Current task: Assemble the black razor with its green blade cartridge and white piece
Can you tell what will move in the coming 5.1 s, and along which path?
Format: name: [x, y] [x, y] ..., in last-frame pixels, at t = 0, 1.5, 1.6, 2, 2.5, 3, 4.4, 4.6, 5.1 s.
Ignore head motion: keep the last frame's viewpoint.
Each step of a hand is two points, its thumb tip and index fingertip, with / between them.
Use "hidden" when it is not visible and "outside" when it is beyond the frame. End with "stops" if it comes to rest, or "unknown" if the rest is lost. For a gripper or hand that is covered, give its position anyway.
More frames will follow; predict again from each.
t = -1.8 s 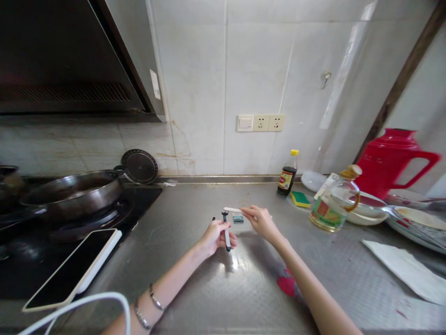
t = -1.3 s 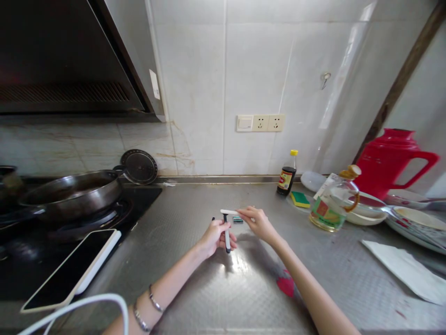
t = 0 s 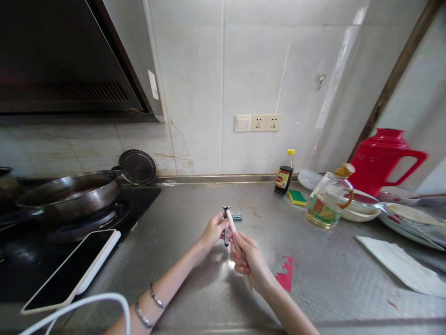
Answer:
black and silver razor handle: [226, 229] [229, 217] [227, 216] [223, 220] [220, 220] [223, 222] [228, 228] [228, 226] [208, 209]
white toothbrush: [236, 240] [232, 244] [231, 247] [254, 233] [245, 229] [245, 228] [239, 241] [243, 235] [245, 224]
left hand: [234, 219]/[232, 221] [235, 222]/[232, 222] [234, 220]/[231, 221] [228, 213]/[226, 214] [227, 213]/[225, 214] [231, 217]/[229, 217] [234, 221]/[236, 220] [234, 221]/[234, 219] [211, 201]/[212, 202]
right hand: [235, 229]/[231, 236] [230, 233]/[226, 240] [229, 235]/[225, 243] [252, 224]/[245, 228] [241, 225]/[238, 229] [243, 223]/[239, 228] [238, 231]/[233, 237] [241, 226]/[236, 232] [240, 224]/[240, 229]

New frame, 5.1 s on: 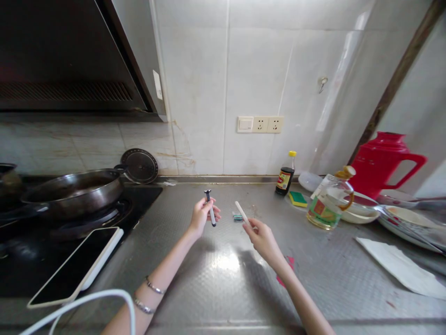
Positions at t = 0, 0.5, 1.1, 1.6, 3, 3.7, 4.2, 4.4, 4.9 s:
black and silver razor handle: [210, 208] [209, 208] [211, 210] [213, 212] [219, 217] [216, 218] [216, 218] [217, 218] [223, 216]
white toothbrush: [248, 223] [230, 224] [222, 234] [230, 229] stops
green blade cartridge: [238, 216] hidden hidden hidden [235, 207] [227, 210] [227, 210] [228, 209] [233, 200]
left hand: [214, 200]/[214, 201] [212, 199]/[213, 201] [214, 202]/[215, 203] [216, 203]/[216, 205] [225, 210]/[222, 212] [225, 209]/[223, 213] [225, 209]/[222, 214] [225, 209]/[224, 214] [225, 213]/[226, 210]
right hand: [243, 224]/[242, 228] [235, 220]/[235, 228] [227, 223]/[228, 224] [233, 212]/[236, 217] [238, 209]/[237, 210] [231, 212]/[227, 210] [231, 211]/[227, 210] [233, 209]/[229, 210] [239, 202]/[236, 204]

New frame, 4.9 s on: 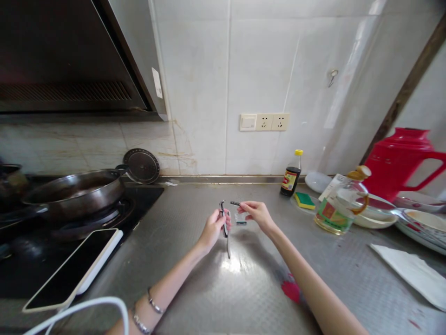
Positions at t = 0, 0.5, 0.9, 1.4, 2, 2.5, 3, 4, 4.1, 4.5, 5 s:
black and silver razor handle: [224, 220] [231, 225] [230, 226] [231, 227] [232, 228] [232, 229] [233, 229] [218, 214] [218, 214] [220, 216] [222, 220]
green blade cartridge: [235, 203] [231, 207] [230, 206] [231, 207] [231, 208] [231, 208] [231, 208] [219, 193] [217, 192] [218, 194] [219, 204]
left hand: [226, 217]/[228, 213] [239, 228]/[234, 225] [239, 227]/[234, 224] [239, 228]/[233, 224] [240, 227]/[234, 224] [241, 226]/[233, 224] [241, 226]/[233, 224] [222, 207]/[223, 205] [220, 205]/[222, 202] [221, 207]/[225, 204] [205, 212]/[208, 215]
right hand: [241, 204]/[238, 207] [237, 208]/[234, 209] [237, 207]/[233, 208] [237, 207]/[233, 208] [237, 207]/[234, 211] [238, 208]/[235, 213] [238, 208]/[236, 215] [234, 209]/[232, 213] [229, 212]/[231, 222] [222, 219]/[228, 233] [225, 224]/[230, 233]

